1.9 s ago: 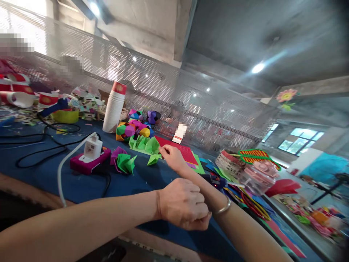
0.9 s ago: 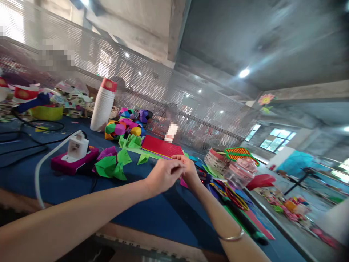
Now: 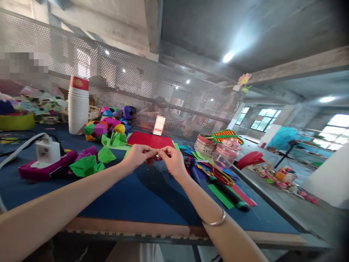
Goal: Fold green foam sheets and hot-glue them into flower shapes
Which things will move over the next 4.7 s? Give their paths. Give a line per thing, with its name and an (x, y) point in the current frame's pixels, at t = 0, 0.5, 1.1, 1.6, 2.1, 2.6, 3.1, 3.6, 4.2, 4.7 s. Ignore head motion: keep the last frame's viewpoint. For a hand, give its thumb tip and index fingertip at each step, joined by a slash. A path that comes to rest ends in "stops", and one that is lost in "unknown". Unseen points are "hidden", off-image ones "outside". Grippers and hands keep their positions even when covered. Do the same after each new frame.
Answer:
left hand: (160, 151)/(157, 156) (159, 151)/(156, 156) (160, 151)/(160, 152) (159, 150)/(157, 152) (152, 142)/(145, 151) (163, 153)/(162, 158) (160, 150)/(156, 157) (154, 140)/(148, 150) (139, 199)/(136, 200) (146, 196)/(146, 198)
right hand: (159, 149)/(159, 154) (164, 147)/(163, 157) (158, 150)/(160, 147) (156, 151)/(160, 147) (160, 147)/(159, 149) (160, 147)/(158, 150) (156, 150)/(156, 152) (154, 151)/(146, 157) (161, 157)/(158, 149) (149, 158)/(150, 153)

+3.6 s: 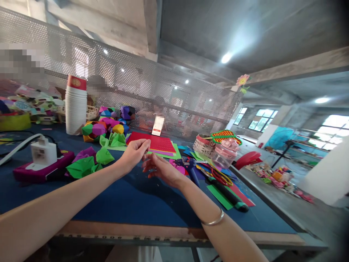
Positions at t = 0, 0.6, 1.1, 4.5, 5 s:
folded green petal piece: (126, 155) (126, 155) (126, 155) (136, 148) (138, 149)
left hand: (153, 142)/(146, 152) (138, 202)/(134, 203) (144, 199)/(144, 201) unknown
right hand: (153, 153)/(144, 159) (160, 158)/(156, 150) (148, 159)/(149, 154) (143, 146)/(141, 149) (145, 147)/(143, 150)

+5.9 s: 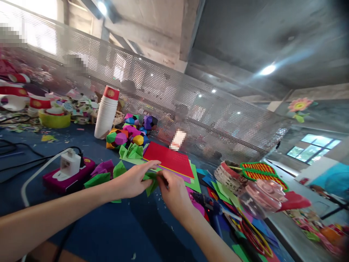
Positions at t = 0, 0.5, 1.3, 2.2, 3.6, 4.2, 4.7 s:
folded green petal piece: (135, 151) (133, 150) (161, 167) (158, 191) (162, 192) (159, 190) (166, 193)
folded green petal piece: (152, 182) (149, 190) (150, 186) (152, 196) (158, 196) (152, 193) (157, 196)
left hand: (150, 178)/(161, 163) (145, 187)/(156, 187) (153, 187)/(159, 181) (158, 192)/(159, 187) (162, 194)/(165, 182) (157, 190)/(160, 184) (162, 190)/(166, 187)
right hand: (159, 177)/(155, 178) (143, 149)/(140, 147) (170, 165)/(170, 164) (164, 192)/(165, 180) (168, 191)/(166, 191) (162, 191)/(163, 204) (164, 194)/(165, 201)

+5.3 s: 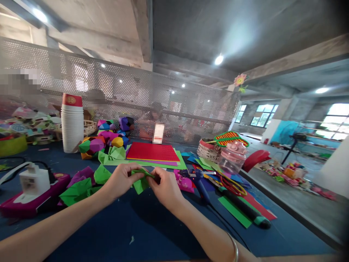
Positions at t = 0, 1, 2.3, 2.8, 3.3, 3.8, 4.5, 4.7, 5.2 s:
folded green petal piece: (144, 174) (137, 170) (146, 169) (145, 171) (144, 170) (143, 172) (146, 171) (147, 171) (144, 171)
folded green petal piece: (140, 183) (136, 178) (145, 177) (145, 179) (143, 177) (143, 180) stops
left hand: (146, 175)/(150, 174) (142, 172)/(143, 168) (146, 171)/(147, 171) (148, 173)/(151, 170) (147, 165)/(148, 169) (149, 169)/(149, 168) (149, 169)/(151, 171) (151, 176)/(154, 169) (148, 174)/(152, 169)
right hand: (150, 179)/(151, 183) outside (150, 171)/(154, 176) (150, 173)/(155, 176) (149, 169)/(150, 170) (150, 170)/(151, 170) (152, 170)/(151, 168) (154, 168)/(154, 167) (153, 170)/(150, 168)

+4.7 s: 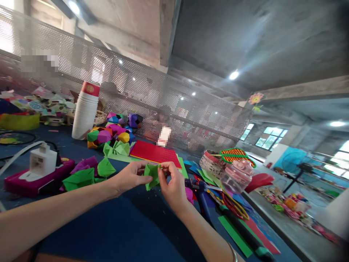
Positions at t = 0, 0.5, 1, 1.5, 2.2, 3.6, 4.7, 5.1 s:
folded green petal piece: (152, 172) (149, 171) (149, 170) (150, 171) (147, 170) (144, 162) (146, 172) (149, 170)
folded green petal piece: (151, 180) (148, 181) (148, 179) (149, 181) (146, 179) (145, 170) (145, 182) (146, 179)
left hand: (155, 178)/(159, 172) (152, 176)/(156, 171) (153, 174)/(155, 172) (153, 170)/(154, 173) (152, 169)/(152, 173) (151, 165)/(149, 164) (147, 175)/(151, 175) (151, 170)/(153, 168)
right hand: (159, 170)/(159, 170) (158, 172)/(156, 170) (159, 172)/(159, 172) (157, 172)/(159, 175) (156, 172)/(157, 174) (149, 175)/(149, 177) (153, 174)/(153, 168) (155, 175)/(152, 165)

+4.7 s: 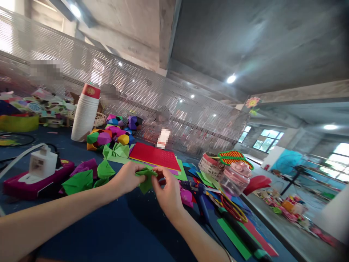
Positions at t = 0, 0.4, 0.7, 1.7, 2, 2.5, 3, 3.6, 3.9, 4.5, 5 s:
folded green petal piece: (147, 174) (149, 172) (150, 173) (152, 172) (152, 171) (151, 173) (151, 179) (151, 177) (150, 183) (146, 184) (148, 184)
folded green petal piece: (146, 184) (146, 182) (147, 183) (150, 181) (150, 182) (148, 182) (150, 189) (147, 185) (146, 191) (144, 194) (145, 194)
left hand: (147, 177)/(151, 177) (151, 172)/(153, 171) (152, 174)/(154, 173) (156, 172)/(150, 177) (156, 171)/(150, 177) (155, 172)/(151, 178) (155, 177)/(152, 182) (150, 173)/(149, 179) (150, 178)/(149, 184) (145, 183)/(148, 185) (145, 182)/(146, 183)
right hand: (154, 176)/(153, 170) (156, 177)/(153, 167) (156, 177)/(153, 169) (158, 172)/(158, 172) (157, 172)/(156, 169) (158, 176)/(157, 170) (156, 177)/(152, 180) (157, 172)/(152, 174) (155, 179)/(152, 180) (155, 182)/(152, 186) (156, 182)/(154, 184)

